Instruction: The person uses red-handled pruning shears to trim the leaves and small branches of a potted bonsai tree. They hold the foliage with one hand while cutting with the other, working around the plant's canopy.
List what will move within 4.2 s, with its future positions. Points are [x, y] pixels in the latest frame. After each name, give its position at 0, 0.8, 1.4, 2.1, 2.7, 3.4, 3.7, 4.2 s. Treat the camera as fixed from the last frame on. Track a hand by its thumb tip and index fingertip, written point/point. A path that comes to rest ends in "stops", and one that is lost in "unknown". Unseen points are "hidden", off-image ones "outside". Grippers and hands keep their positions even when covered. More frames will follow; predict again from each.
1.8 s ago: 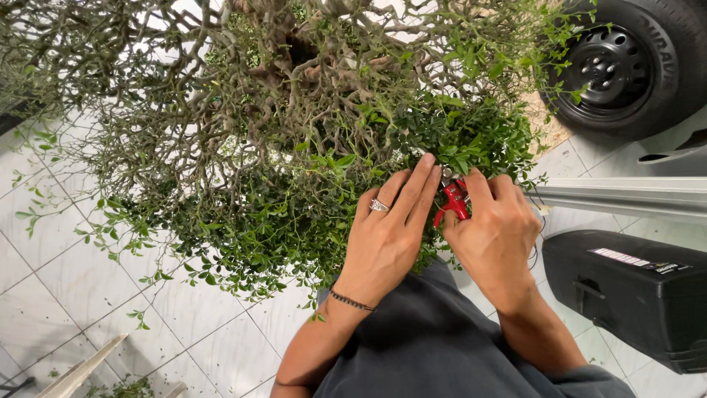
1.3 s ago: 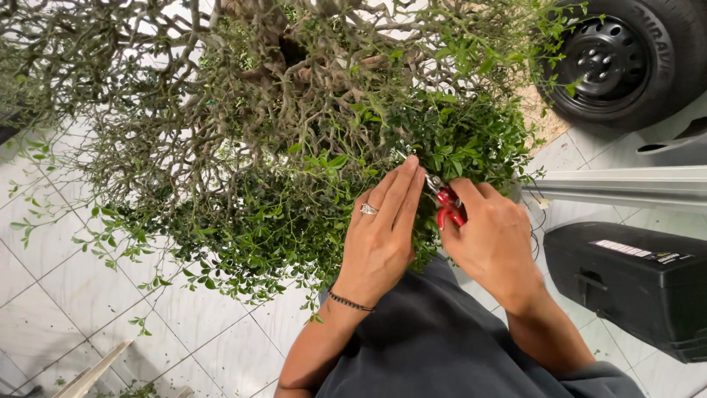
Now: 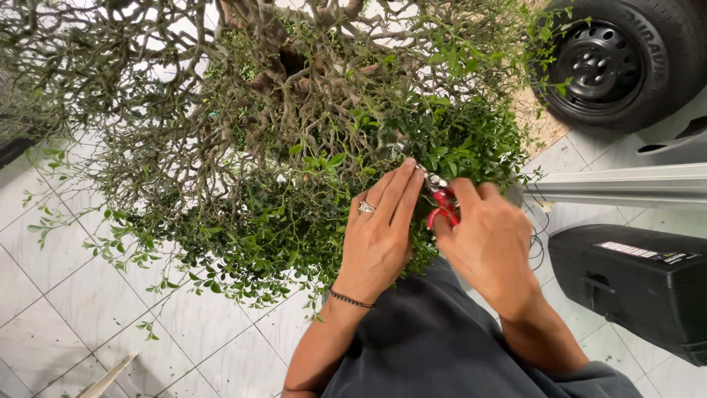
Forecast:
red-handled pruning shears: [440, 190] [443, 173] [443, 170] [461, 157] [446, 136] [445, 141] [448, 140] [456, 144]
left hand: [389, 215]/[421, 169] [394, 213]/[422, 158] [392, 217]/[418, 158] [392, 212]/[428, 167] [394, 212]/[428, 164] [403, 205]/[424, 165] stops
right hand: [444, 214]/[454, 189] [446, 193]/[465, 169] [450, 196]/[464, 167] [477, 179]/[470, 136] [482, 149]/[482, 145] [471, 156]/[476, 134] [473, 153]/[471, 135] [478, 158]/[473, 141]

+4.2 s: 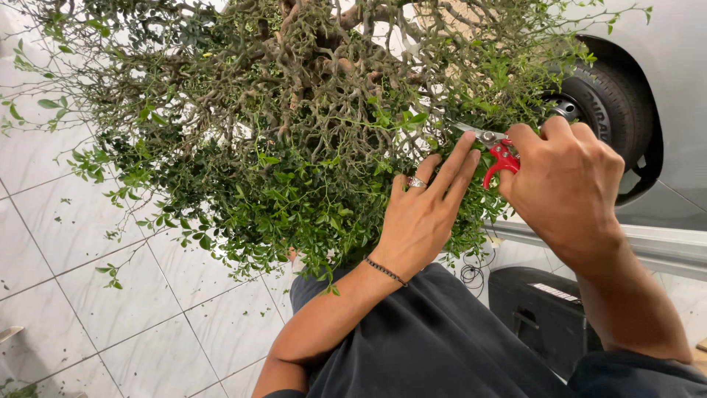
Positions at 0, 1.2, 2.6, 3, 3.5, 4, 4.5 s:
red-handled pruning shears: [497, 144] [489, 141] [487, 149] [490, 152] [486, 151] [481, 151] [490, 148]
left hand: [436, 191]/[473, 151] [433, 190]/[464, 153] [425, 200]/[462, 159] [424, 197]/[465, 160] [424, 195]/[461, 160] [420, 197]/[460, 161] [426, 196]/[466, 157]
right hand: [515, 160]/[514, 145] [535, 134]/[519, 129] [533, 147]/[519, 139] [522, 171]/[520, 153] [514, 172]/[514, 155] [515, 163]/[512, 161] [516, 164]/[517, 150]

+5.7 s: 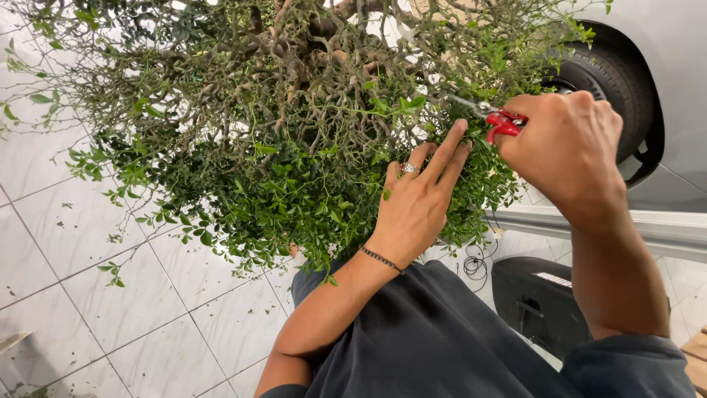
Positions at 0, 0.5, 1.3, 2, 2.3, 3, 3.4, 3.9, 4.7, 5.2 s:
red-handled pruning shears: [494, 115] [496, 114] [497, 131] [486, 142] [478, 138] [488, 107] [482, 107] [478, 98] [479, 101] [504, 108]
left hand: [432, 184]/[466, 146] [429, 185]/[467, 145] [437, 183]/[456, 153] [433, 177]/[447, 173] [431, 179]/[446, 169] [422, 177]/[447, 165] [420, 181]/[446, 166] [421, 181]/[446, 166] [428, 180]/[447, 166] [434, 181]/[454, 162]
right hand: [494, 130]/[505, 122] [504, 124]/[503, 117] [516, 156]/[517, 131] [475, 151]/[509, 179] [470, 145]/[502, 171] [542, 101]/[531, 111] [535, 93]/[526, 110] [533, 73]/[510, 75] [506, 95]/[516, 96] [515, 130]/[516, 86]

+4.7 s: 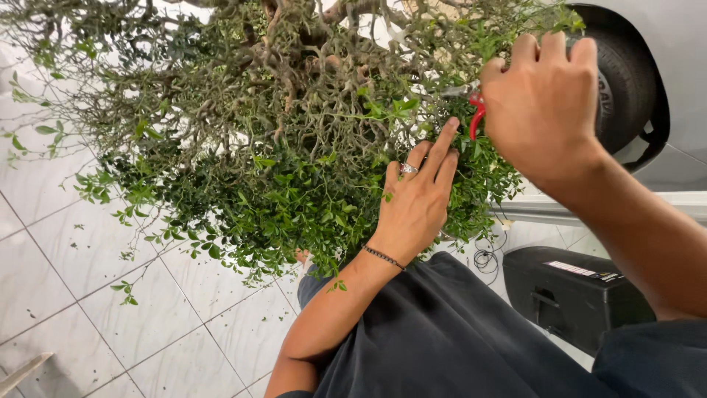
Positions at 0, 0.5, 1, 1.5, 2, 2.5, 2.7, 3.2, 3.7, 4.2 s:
red-handled pruning shears: [476, 96] [501, 101] [592, 176] [578, 168] [500, 154] [504, 159] [501, 156] [498, 153] [497, 160] [489, 155]
left hand: [430, 179]/[448, 163] [436, 179]/[455, 159] [433, 178]/[486, 136] [439, 188]/[497, 153] [441, 192]/[497, 140] [450, 182]/[505, 142] [449, 182]/[502, 139] stops
right hand: [502, 88]/[512, 88] [514, 122]/[512, 78] [574, 168]/[566, 162] [571, 164]/[585, 137] [511, 158]/[512, 135] [521, 164]/[517, 141] [520, 160]/[515, 138] [512, 155]/[515, 133] [506, 176]/[512, 146] [502, 170]/[505, 138]

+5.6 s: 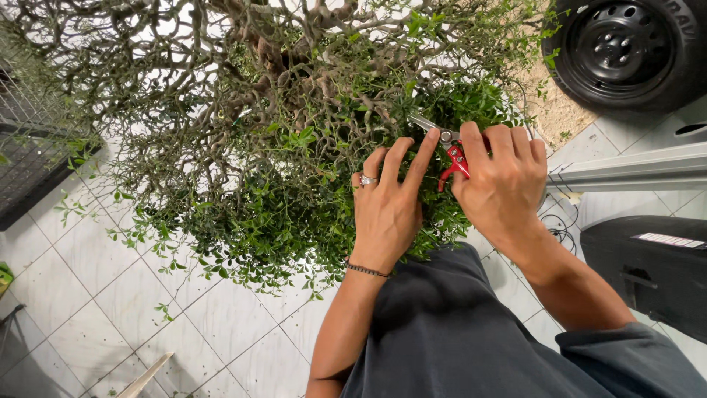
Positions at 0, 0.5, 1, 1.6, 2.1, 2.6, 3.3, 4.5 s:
red-handled pruning shears: [453, 148] [450, 145] [448, 143] [458, 138] [455, 129] [443, 130] [473, 142] [462, 139]
left hand: [403, 191]/[433, 133] [403, 189]/[432, 131] [400, 190]/[428, 131] [399, 191]/[430, 131] [397, 190]/[423, 127] [391, 185]/[420, 130] [398, 181]/[445, 132] [402, 177]/[443, 126]
right hand: [470, 167]/[468, 129] [471, 162]/[466, 122] [466, 161]/[463, 117] [472, 164]/[470, 115] [470, 151]/[466, 118] [476, 118]/[461, 102] [478, 154]/[470, 134] [474, 152]/[463, 126]

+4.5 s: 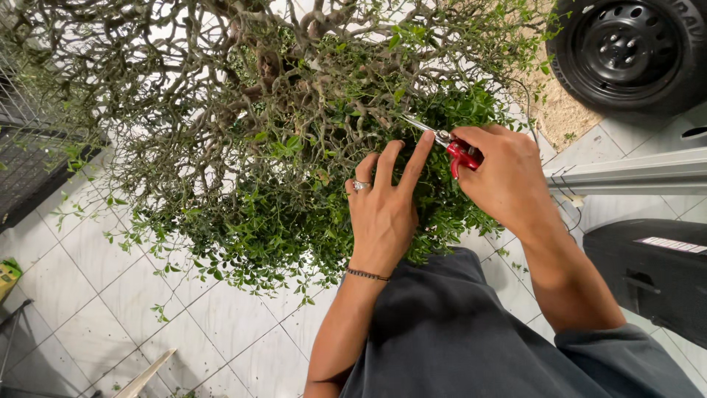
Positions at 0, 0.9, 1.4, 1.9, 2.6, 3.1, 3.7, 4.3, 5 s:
red-handled pruning shears: [453, 146] [452, 146] [445, 140] [456, 147] [451, 147] [455, 149] [444, 145] [439, 154] [442, 153]
left hand: [392, 184]/[430, 135] [392, 184]/[429, 134] [392, 186]/[421, 132] [391, 190]/[431, 137] [389, 187]/[428, 135] [389, 188]/[429, 139] [389, 195]/[421, 141] [388, 199]/[414, 147] [392, 199]/[416, 145]
right hand: [465, 160]/[454, 134] [461, 160]/[448, 139] [454, 156]/[440, 132] [467, 163]/[458, 138] [462, 160]/[450, 140] [468, 164]/[455, 143] [456, 160]/[443, 139] [449, 170]/[444, 148] [451, 169]/[448, 146]

